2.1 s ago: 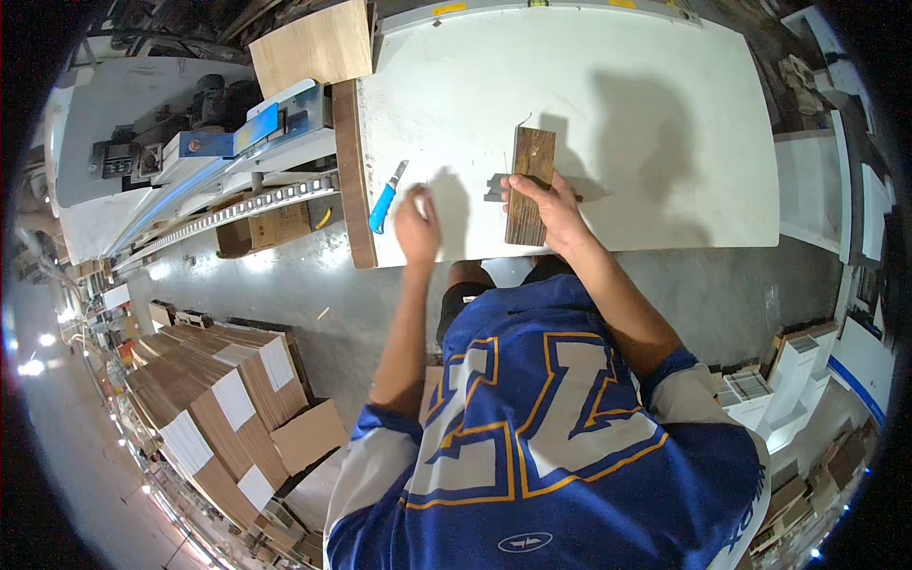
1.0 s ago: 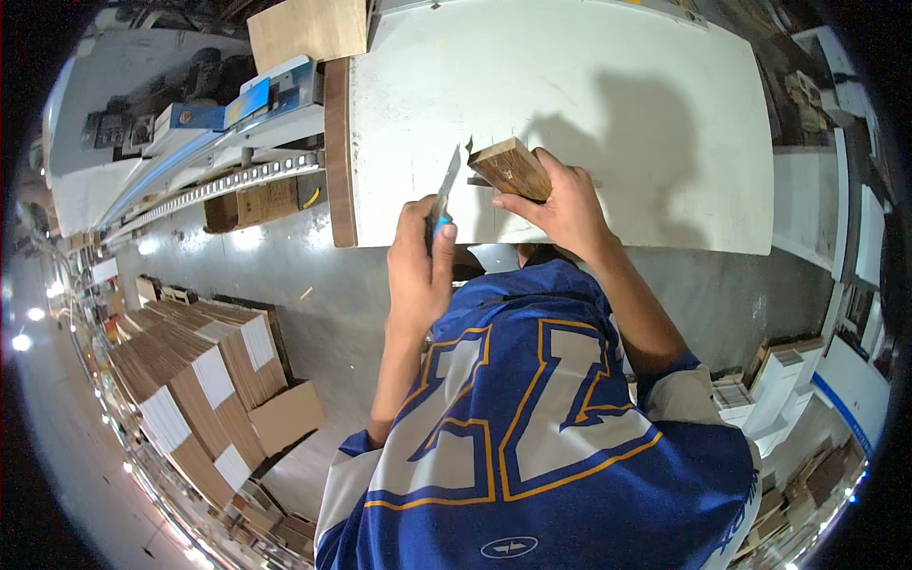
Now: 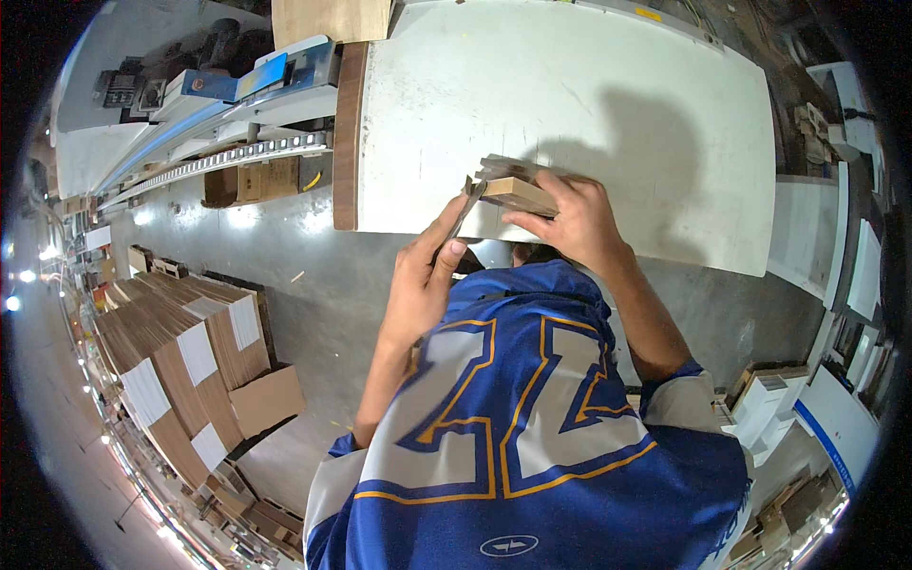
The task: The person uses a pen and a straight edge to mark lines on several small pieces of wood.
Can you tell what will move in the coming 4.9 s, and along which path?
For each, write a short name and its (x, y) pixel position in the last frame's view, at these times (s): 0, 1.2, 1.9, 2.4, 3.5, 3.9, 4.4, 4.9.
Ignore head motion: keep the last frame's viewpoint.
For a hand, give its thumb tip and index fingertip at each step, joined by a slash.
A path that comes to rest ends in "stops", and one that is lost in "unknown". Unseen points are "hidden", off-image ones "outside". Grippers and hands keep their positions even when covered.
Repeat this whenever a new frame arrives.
blue utility knife: (460, 222) (457, 245) (490, 218) (438, 171) (490, 250) (509, 240) (443, 263) (407, 201)
dark wood-grain piece: (522, 197) (532, 206) (533, 225) (534, 236) (563, 177) (568, 158) (552, 174) (535, 214)
left hand: (461, 233)/(459, 199) (464, 254)/(445, 205) (494, 227)/(485, 180) (441, 172)/(426, 137) (519, 261)/(555, 245) (506, 231)/(512, 218) (525, 222)/(517, 219) (471, 110)/(471, 120)
right hand: (509, 212)/(535, 182) (515, 217)/(523, 189) (539, 208)/(532, 187) (537, 220)/(520, 193) (577, 141)/(554, 143) (581, 126)/(563, 117) (562, 142)/(555, 153) (532, 188)/(525, 183)

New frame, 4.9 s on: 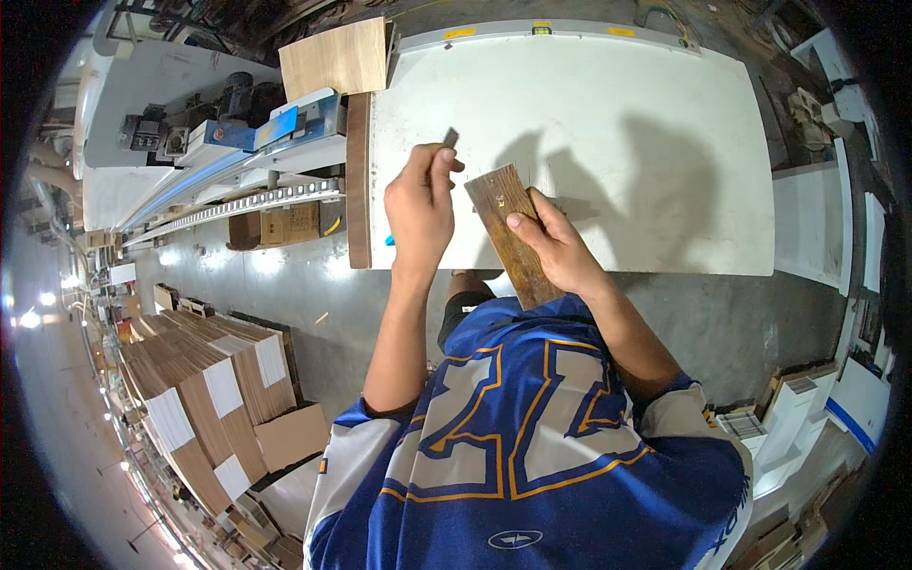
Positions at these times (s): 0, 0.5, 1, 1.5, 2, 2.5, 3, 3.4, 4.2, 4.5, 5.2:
blue utility knife: (395, 232) (420, 239) (426, 221) (481, 263) (476, 269) (437, 181) (439, 215) (449, 225) (473, 276) (474, 283) (466, 265)
dark wood-grain piece: (514, 237) (529, 236) (533, 240) (575, 200) (562, 204) (533, 237) (531, 241) (522, 236) (527, 244) (552, 205) (546, 207)
left hand: (446, 150)/(449, 159) (501, 215)/(487, 220) (479, 194)/(507, 165) (528, 291)/(558, 282) (545, 255)/(526, 251) (466, 161)/(463, 164) (458, 179)/(457, 189) (481, 199)/(478, 188) (475, 208)/(481, 220) (471, 214)/(490, 232) (497, 247)/(495, 243)
right hand: (507, 213)/(505, 210) (526, 206)/(514, 203) (532, 209)/(515, 208) (586, 164)/(567, 164) (568, 172)/(558, 178) (531, 216)/(533, 215) (528, 225)/(539, 221) (521, 227)/(535, 218) (528, 242)/(526, 179) (521, 215)/(520, 205) (552, 180)/(545, 173)

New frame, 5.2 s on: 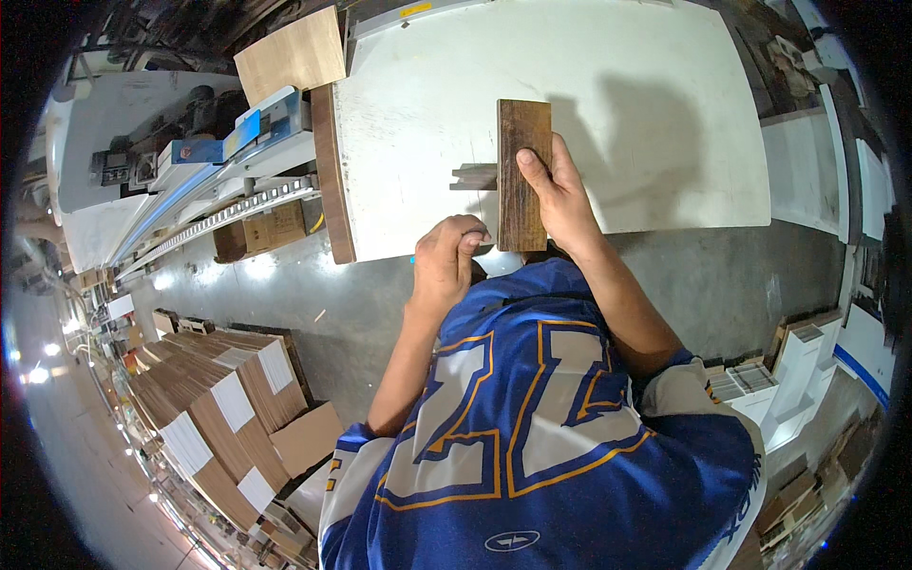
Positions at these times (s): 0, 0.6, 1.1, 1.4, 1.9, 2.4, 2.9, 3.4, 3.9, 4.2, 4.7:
blue utility knife: (445, 248) (421, 239) (393, 205) (424, 151) (421, 233) (426, 221) (451, 246) (428, 263) (373, 212) (438, 202) (405, 190)
dark wood-grain piece: (523, 175) (517, 185) (513, 208) (513, 213) (520, 199) (531, 176) (536, 161) (516, 164) (498, 205) (499, 207) (490, 147)
left hand: (475, 225)/(473, 220) (498, 213)/(486, 214) (449, 144)/(445, 152) (425, 154)/(427, 130) (482, 215)/(501, 184) (494, 218)/(516, 197) (521, 269)/(544, 252) (501, 232)/(495, 232) (427, 133)/(426, 142) (447, 169)/(451, 170) (465, 159)/(461, 147)
right hand: (524, 145)/(518, 139) (512, 155)/(508, 150) (502, 184)/(503, 170) (504, 190)/(502, 179) (522, 158)/(515, 168) (538, 135)/(528, 148) (544, 119)/(535, 135) (522, 123)/(520, 141) (485, 176)/(490, 175) (500, 191)/(502, 178) (545, 187)/(567, 151)

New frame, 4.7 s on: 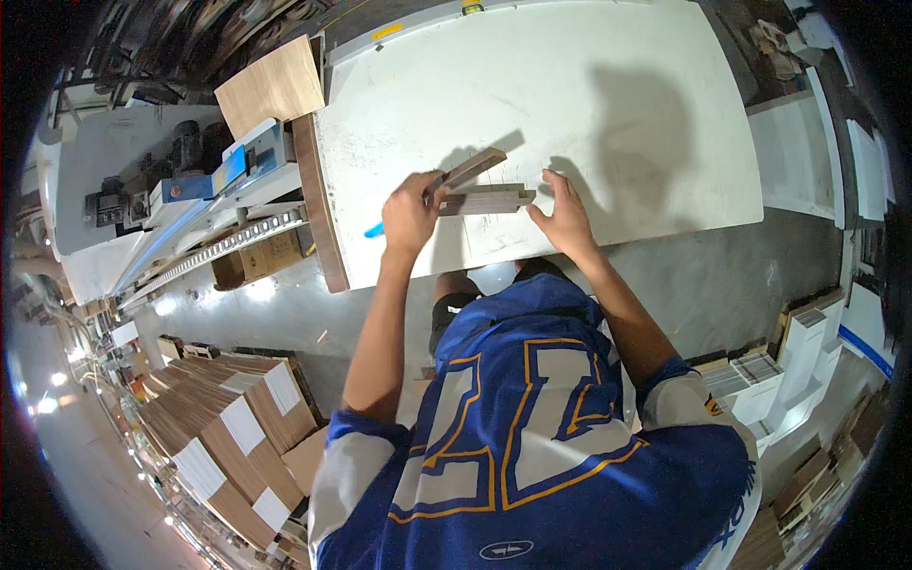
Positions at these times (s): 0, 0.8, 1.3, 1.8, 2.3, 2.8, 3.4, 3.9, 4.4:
blue utility knife: (388, 224) (375, 229) (367, 229) stops
dark wood-grain piece: (469, 171) (483, 181) (481, 181) (481, 181) (522, 183) hidden hidden hidden hidden
stack of small wood pieces: (484, 201) (484, 198) (480, 197) (481, 196) (522, 199) (515, 204) stops
left hand: (444, 187)/(440, 174) (388, 189)/(385, 192) (443, 207)/(419, 189) (453, 221)/(434, 176) (487, 220)/(480, 187) (482, 239)/(457, 198) (432, 281)/(410, 268) (413, 268)/(402, 252) (362, 305)/(357, 300)
right hand: (528, 206)/(548, 168) (505, 221)/(530, 175) (491, 218)/(528, 180) (508, 216)/(521, 164) (550, 214)/(552, 175) (531, 222)/(525, 168) (511, 220)/(515, 181) (521, 209)/(524, 175) (523, 207)/(527, 167)

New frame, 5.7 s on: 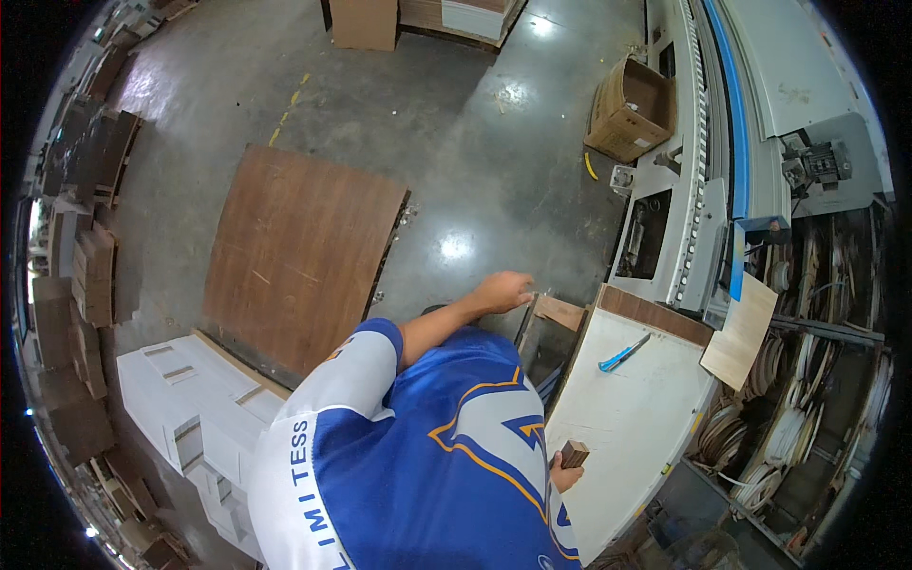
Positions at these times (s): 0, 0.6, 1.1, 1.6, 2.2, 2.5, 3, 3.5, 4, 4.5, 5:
left hand: (530, 295)/(530, 282) (524, 330)/(523, 314) (386, 331)/(380, 334) (406, 322)/(400, 319) (370, 350)/(361, 344) (367, 363)/(362, 353) (404, 300)/(397, 295) (394, 306)/(389, 303) stops

